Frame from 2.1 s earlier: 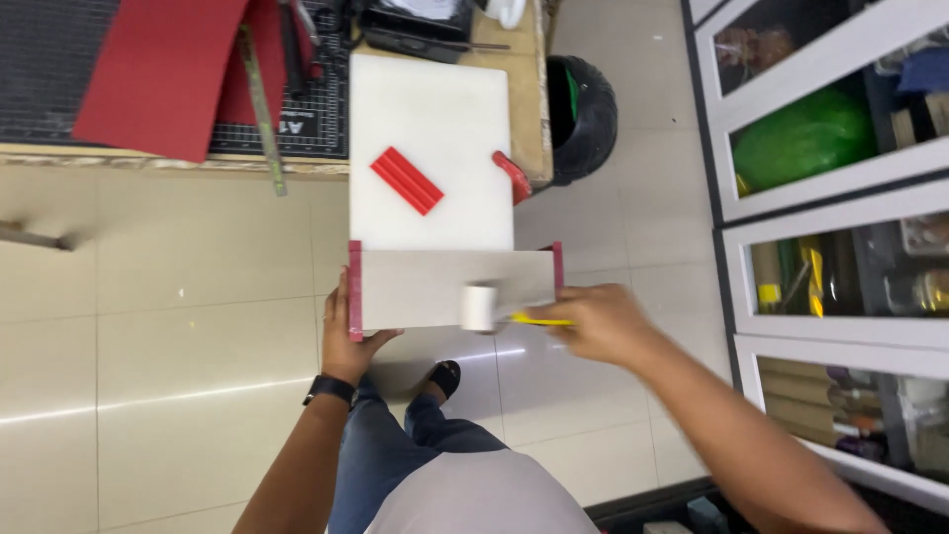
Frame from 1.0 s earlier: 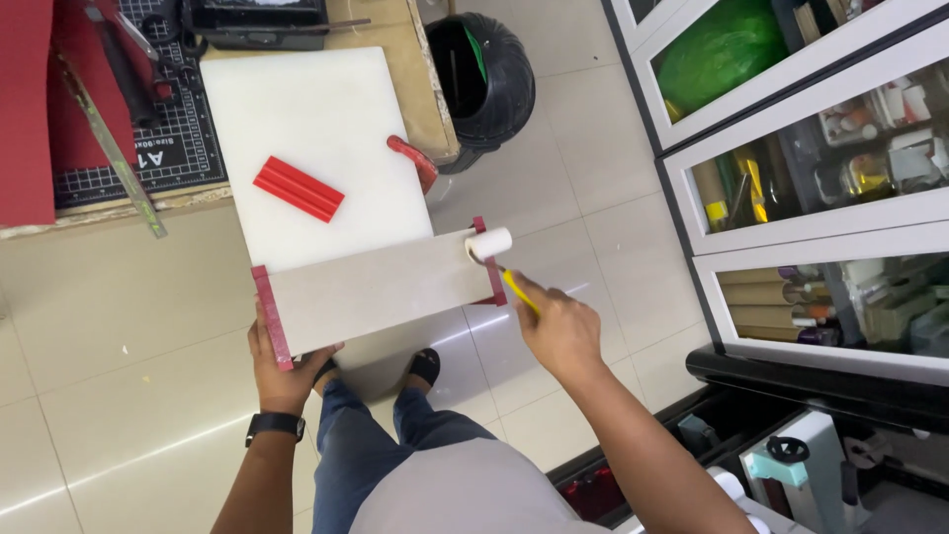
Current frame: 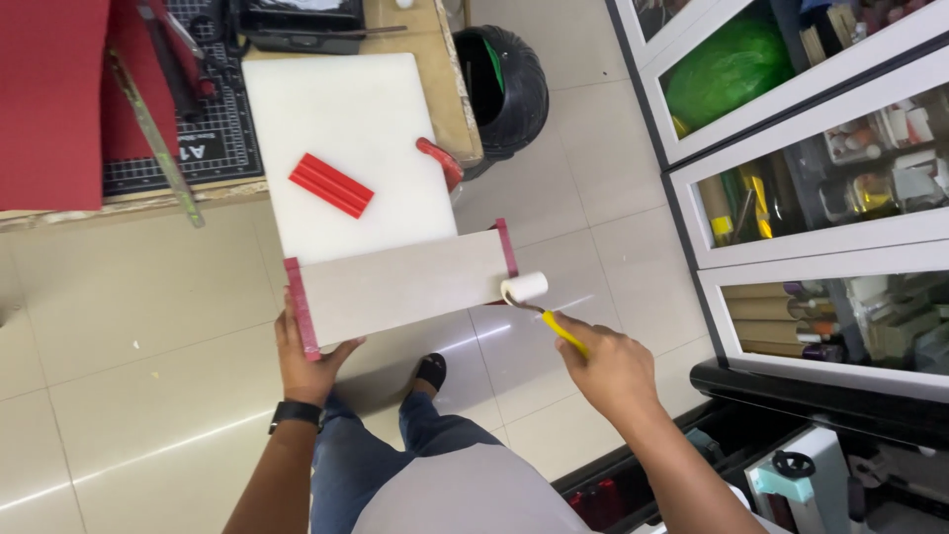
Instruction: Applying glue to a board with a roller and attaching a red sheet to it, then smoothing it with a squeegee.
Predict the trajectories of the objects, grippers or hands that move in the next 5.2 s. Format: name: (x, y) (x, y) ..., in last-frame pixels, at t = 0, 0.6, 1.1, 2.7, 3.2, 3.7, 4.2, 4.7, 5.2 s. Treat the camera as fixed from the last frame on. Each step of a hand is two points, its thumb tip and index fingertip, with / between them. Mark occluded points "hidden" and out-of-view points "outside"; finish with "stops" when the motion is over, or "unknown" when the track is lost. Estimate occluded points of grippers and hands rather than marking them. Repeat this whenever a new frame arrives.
yellow-handled glue roller: (547, 316) (320, 359) (303, 343) (278, 10) stops
dark gray cloth: hidden hidden hidden outside (55, 106) outside (259, 281) (246, 282) (242, 291)
left hand: (363, 338)/(284, 290) (309, 384)/(283, 307) (293, 394)/(295, 318) outside unknown
right hand: (564, 347)/(555, 321) (338, 394)/(328, 358) (301, 384)/(314, 352) (426, 282)/(447, 250) (488, 330)/(504, 307) (392, 390)/(388, 380) (356, 358)/(352, 348) stops

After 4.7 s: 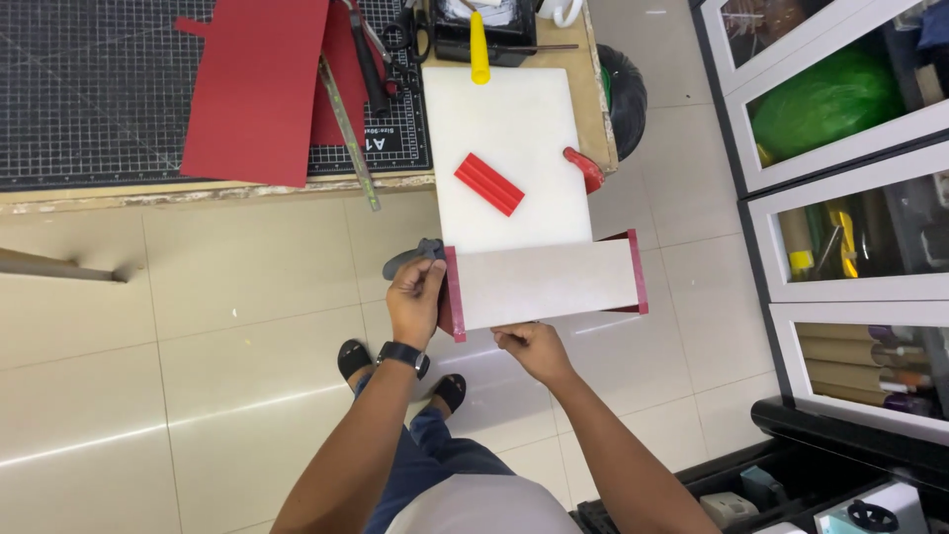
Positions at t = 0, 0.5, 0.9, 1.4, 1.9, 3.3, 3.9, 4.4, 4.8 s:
dark gray cloth: (417, 260) (417, 267) (417, 299) (449, 367) (601, 421) (643, 256) (639, 274) (645, 306) (637, 340)
left hand: (440, 264)/(438, 262) (440, 287)/(442, 284) (444, 322)/(447, 319) (477, 412)/(480, 415) (608, 405)/(604, 412) (590, 315)/(571, 313) stops
right hand: (498, 337)/(491, 329) (498, 338)/(491, 329) (498, 337)/(491, 328) (500, 387)/(489, 359) (593, 430)/(603, 417) (636, 248)/(637, 235) (638, 260)/(637, 249) (645, 287)/(643, 276) (649, 321)/(644, 308)

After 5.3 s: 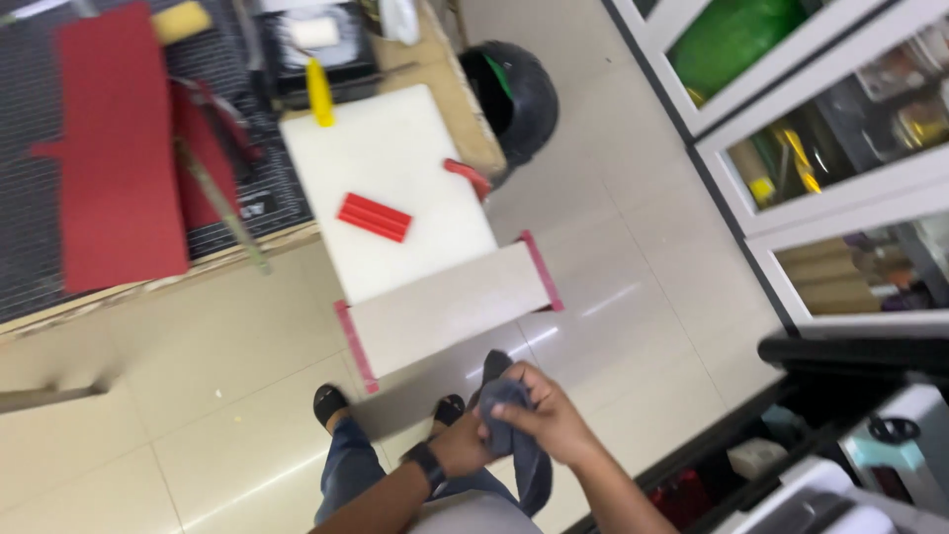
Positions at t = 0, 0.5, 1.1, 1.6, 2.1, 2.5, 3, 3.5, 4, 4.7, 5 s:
dark gray cloth: (510, 420) outside outside hidden hidden hidden hidden hidden hidden hidden hidden
large red paper sheet: (119, 151) (119, 151) (90, 171) (353, 196) (596, 261) (584, 244) (529, 252) (476, 287) stops
left hand: (512, 449)/(512, 419) outside outside (248, 161)/(277, 112) (555, 228)/(567, 206) (507, 248)/(527, 228) (483, 245)/(499, 213) (413, 269)/(442, 236) (372, 288)/(394, 267) (361, 288)/(388, 265) (359, 289)/(388, 265)
right hand: (492, 409)/(502, 399) (224, 309)/(221, 305) (128, 198)/(143, 176) (412, 349)/(456, 308) (493, 376)/(519, 359) (514, 323)/(539, 314) (509, 306)/(526, 309) (435, 346)/(467, 348) (401, 366)/(398, 377) (389, 370)/(387, 379) (385, 370)/(383, 379)

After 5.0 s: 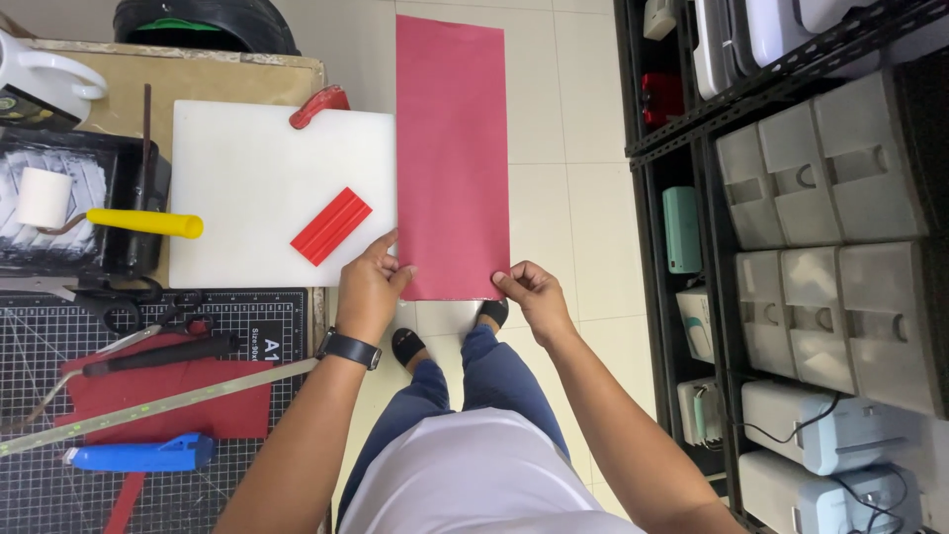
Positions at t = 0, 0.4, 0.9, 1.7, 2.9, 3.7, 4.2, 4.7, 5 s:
left hand: (410, 271)/(393, 235) (409, 273)/(390, 232) (407, 273)/(389, 233) (403, 277)/(387, 238) (400, 280)/(388, 238) (399, 280)/(387, 239) (400, 281)/(386, 237) (405, 281)/(407, 247) (448, 290)/(459, 272)

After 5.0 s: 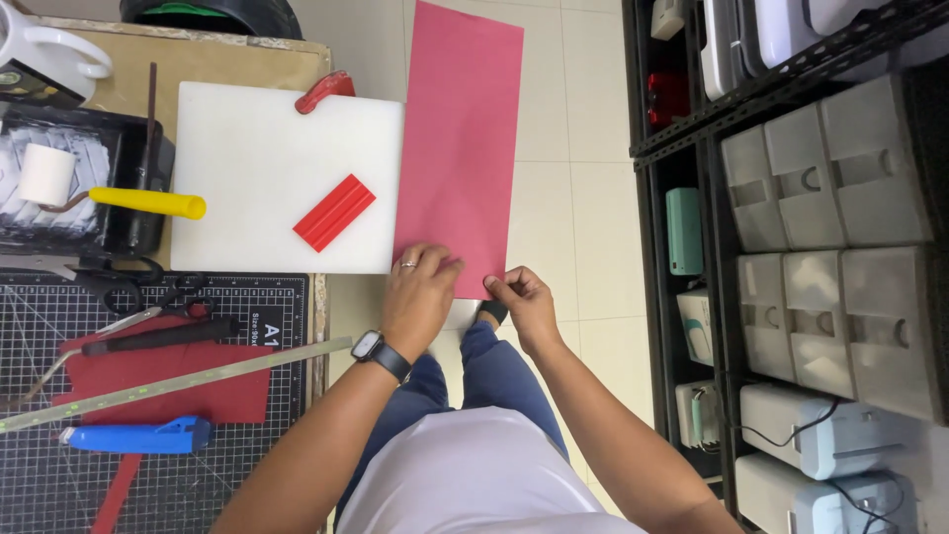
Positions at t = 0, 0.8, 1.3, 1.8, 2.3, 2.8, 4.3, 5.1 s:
red plastic squeegee: (334, 212) (334, 212) (334, 212) (334, 212) (334, 212) (318, 219) (467, 269) (466, 271)
left hand: (451, 281)/(461, 263) (479, 219)/(455, 173) (485, 206)/(446, 158) (488, 191)/(439, 150) (476, 198)/(421, 169) (450, 278)/(432, 285) (447, 295)/(415, 275) (452, 297)/(413, 275)
right hand: (489, 280)/(497, 283) (488, 208)/(474, 187) (445, 92)/(435, 56) (431, 97)/(413, 79) (428, 103)/(410, 84) (338, 229)/(299, 204) (463, 267)/(452, 262) (473, 268)/(465, 269)

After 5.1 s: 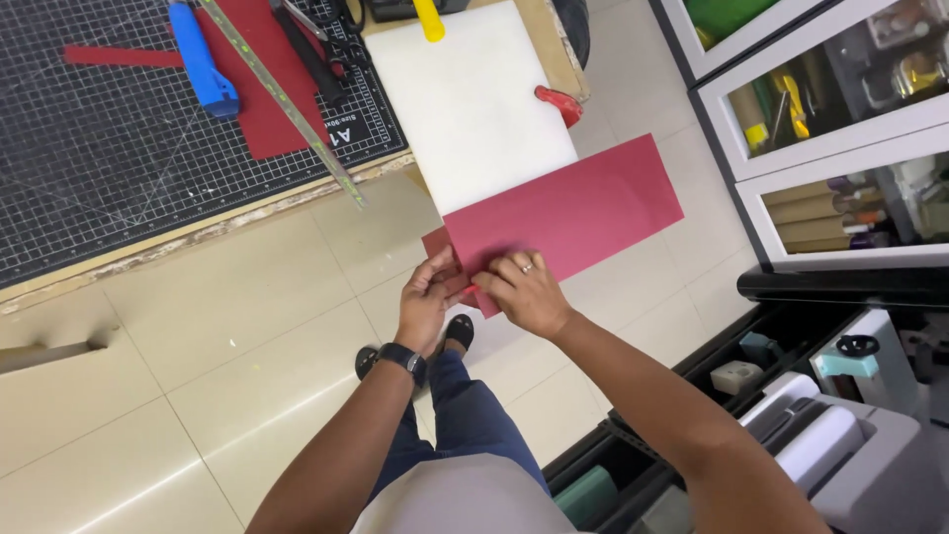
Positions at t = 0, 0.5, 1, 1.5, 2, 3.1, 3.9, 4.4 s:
red plastic squeegee: (477, 288) (466, 264) (567, 215) (602, 188) (578, 192) (591, 234) (516, 246) (587, 197)
left hand: (447, 287)/(450, 243) (443, 287)/(449, 246) (457, 270)/(448, 248) (460, 270)/(456, 247) (457, 274)/(455, 245) (472, 261)/(446, 247) (466, 263)/(449, 248) (456, 250)/(450, 248)
right hand: (485, 291)/(480, 285) (471, 269)/(469, 258) (568, 221)/(584, 208) (580, 201)/(604, 186) (560, 204)/(580, 189) (589, 246)/(601, 232) (540, 262)/(543, 241) (575, 220)/(589, 206)

